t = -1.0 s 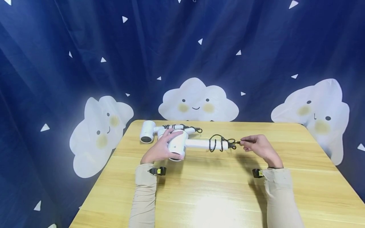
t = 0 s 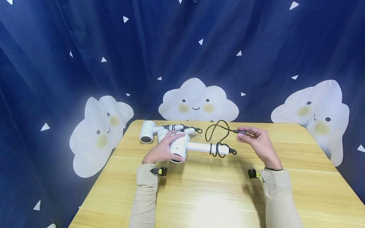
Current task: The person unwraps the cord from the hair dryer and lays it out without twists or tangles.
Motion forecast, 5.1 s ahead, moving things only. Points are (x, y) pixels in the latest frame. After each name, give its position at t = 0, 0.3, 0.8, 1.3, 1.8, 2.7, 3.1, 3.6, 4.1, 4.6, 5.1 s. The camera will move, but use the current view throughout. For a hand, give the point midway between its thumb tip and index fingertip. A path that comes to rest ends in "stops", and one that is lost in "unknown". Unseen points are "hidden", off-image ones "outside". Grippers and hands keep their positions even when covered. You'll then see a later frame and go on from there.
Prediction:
left hand: (184, 148) (183, 148) (181, 147) (180, 146) (178, 145) (176, 144) (177, 144) (178, 145) stops
right hand: (238, 133) (235, 136) (233, 138) (230, 140) (234, 144) (236, 148) (236, 146) (234, 140) (234, 135) (235, 130) (231, 132)

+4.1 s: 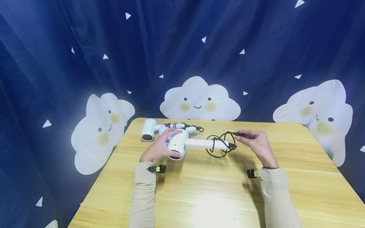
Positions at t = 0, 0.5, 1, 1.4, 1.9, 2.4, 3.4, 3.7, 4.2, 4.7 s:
white hair dryer with black cord: (191, 143) (192, 144) (192, 144) (188, 140) (186, 138) (185, 137) (187, 138) (188, 140) (189, 140) (190, 142)
left hand: (181, 144) (183, 145) (181, 144) (177, 142) (175, 141) (174, 140) (175, 141) (177, 141) stops
right hand: (236, 134) (237, 129) (233, 132) (227, 143) (225, 157) (226, 165) (231, 151) (233, 149) (235, 146) (237, 142)

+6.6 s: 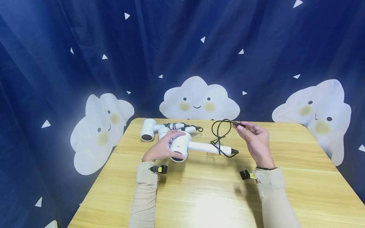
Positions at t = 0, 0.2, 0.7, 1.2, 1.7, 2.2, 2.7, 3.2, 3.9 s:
white hair dryer with black cord: (193, 146) (194, 146) (190, 142) (188, 139) (187, 138) (189, 138) (191, 141) (193, 144) (193, 144)
left hand: (184, 146) (185, 146) (180, 143) (177, 141) (176, 140) (177, 140) (180, 143) (182, 145) (183, 145)
right hand: (238, 125) (232, 128) (229, 143) (229, 157) (227, 161) (229, 151) (233, 140) (237, 131) (238, 130)

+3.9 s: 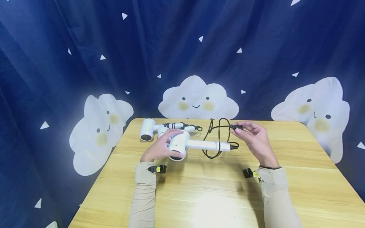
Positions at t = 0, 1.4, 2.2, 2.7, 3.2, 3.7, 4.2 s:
white hair dryer with black cord: (192, 144) (181, 137) (172, 131) (168, 134) (165, 140) (162, 152) (162, 159)
left hand: (182, 145) (170, 140) (159, 135) (155, 137) (153, 143) (150, 154) (150, 160)
right hand: (236, 129) (262, 120) (285, 116) (332, 123) outside unknown

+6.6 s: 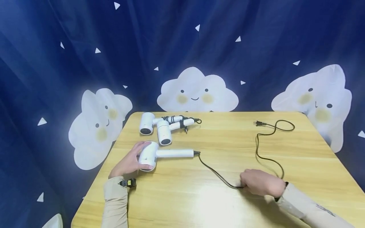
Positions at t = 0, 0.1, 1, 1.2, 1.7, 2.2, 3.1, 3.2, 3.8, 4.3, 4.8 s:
left hand: (150, 156) (150, 156) (156, 154) (167, 157) (175, 164) (202, 191) (188, 150) (180, 139) (159, 121) (159, 117) (160, 120)

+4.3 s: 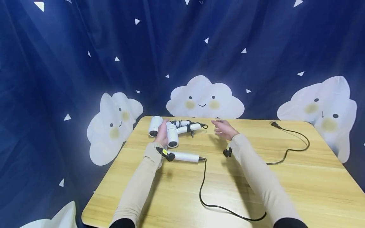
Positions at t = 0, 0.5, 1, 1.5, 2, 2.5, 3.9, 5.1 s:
white hair dryer with black cord: (179, 130) (179, 131) (180, 131) (181, 131) (185, 128) (191, 126) (207, 128) (206, 130)
left hand: (167, 120) (168, 123) (169, 125) (170, 125) (173, 123) (182, 120) (198, 126) (203, 133)
right hand: (213, 121) (211, 120) (202, 123) (202, 125) (205, 124) (213, 121) (235, 127) (233, 129)

